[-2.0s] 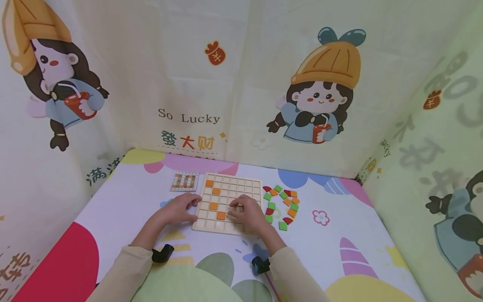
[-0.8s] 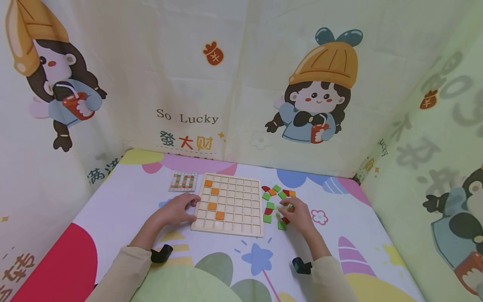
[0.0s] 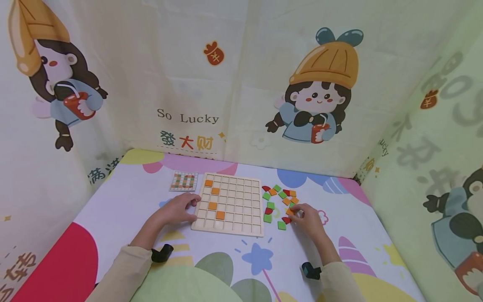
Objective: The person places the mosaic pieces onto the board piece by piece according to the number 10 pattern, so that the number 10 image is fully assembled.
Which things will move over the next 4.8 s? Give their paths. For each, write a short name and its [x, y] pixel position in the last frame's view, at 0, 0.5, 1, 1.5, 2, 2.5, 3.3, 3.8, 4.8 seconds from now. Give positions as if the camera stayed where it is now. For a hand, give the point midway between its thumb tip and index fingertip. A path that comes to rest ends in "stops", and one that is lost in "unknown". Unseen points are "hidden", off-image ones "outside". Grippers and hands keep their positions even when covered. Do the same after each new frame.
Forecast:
orange square tile: [291, 213] [290, 213] [288, 213] [275, 211] [260, 210] [244, 209] [220, 212] [207, 215] [201, 213]
right hand: [291, 215] [291, 216] [288, 215] [274, 214] [258, 213] [243, 212] [217, 215] [206, 217] [200, 213]

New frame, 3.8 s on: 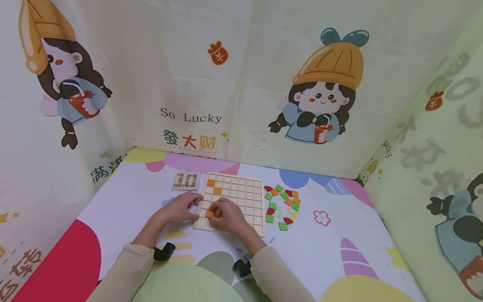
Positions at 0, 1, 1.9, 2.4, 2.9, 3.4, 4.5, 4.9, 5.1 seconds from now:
right hand: [208, 216] [203, 212] [229, 210] [244, 212] [260, 215] [269, 220] [269, 221] [266, 218] [263, 217]

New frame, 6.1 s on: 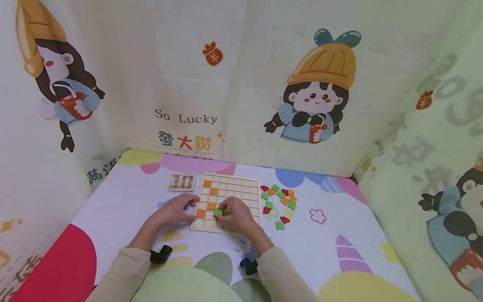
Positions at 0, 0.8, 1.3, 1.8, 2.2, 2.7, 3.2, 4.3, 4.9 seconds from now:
green square tile: [218, 213] [209, 215] stops
right hand: [215, 216] [206, 218] [217, 210] [235, 205] [249, 202] [267, 201] [281, 202] [284, 203] [278, 205]

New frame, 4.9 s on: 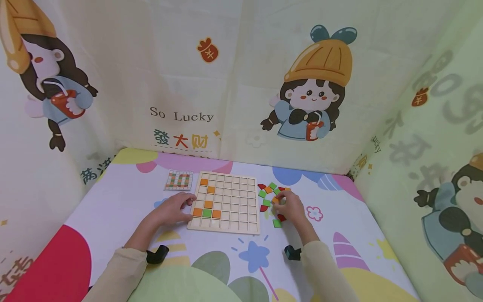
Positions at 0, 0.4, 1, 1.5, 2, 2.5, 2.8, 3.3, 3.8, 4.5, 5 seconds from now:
orange square tile: [275, 201] [267, 202] [249, 207] [237, 214] [235, 217] stops
right hand: [275, 203] [267, 205] [248, 210] [236, 216] [231, 218] [233, 216] [241, 211] [260, 202] [281, 198] [291, 198] [286, 202]

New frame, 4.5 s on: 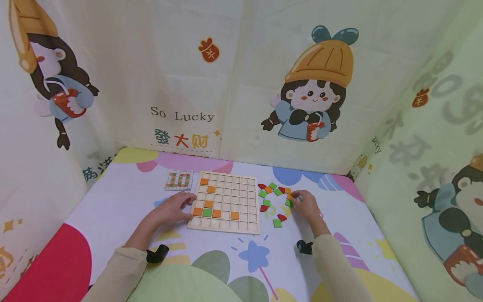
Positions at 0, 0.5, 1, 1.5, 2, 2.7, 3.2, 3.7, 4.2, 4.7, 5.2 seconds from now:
orange square tile: [290, 197] [285, 200] [285, 200] [285, 200] [285, 200] [281, 199] [263, 198] [248, 199] [244, 201] stops
right hand: [292, 199] [286, 202] [287, 201] [286, 201] [286, 201] [281, 202] [263, 201] [247, 201] [242, 201] [243, 200] [259, 195]

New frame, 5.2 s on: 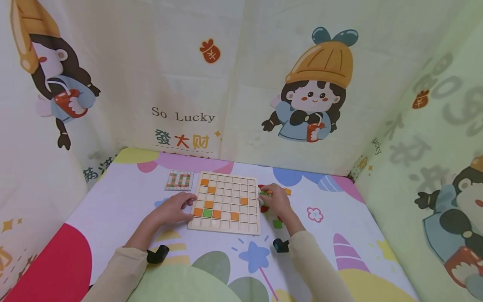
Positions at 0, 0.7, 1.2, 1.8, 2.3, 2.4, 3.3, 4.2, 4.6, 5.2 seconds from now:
orange square tile: hidden [268, 191] [267, 191] [262, 192] [248, 194] [245, 195] [228, 198] stops
right hand: [259, 195] [267, 192] [266, 193] [262, 193] [248, 196] [245, 197] [227, 200] [230, 197] [243, 193] [267, 194]

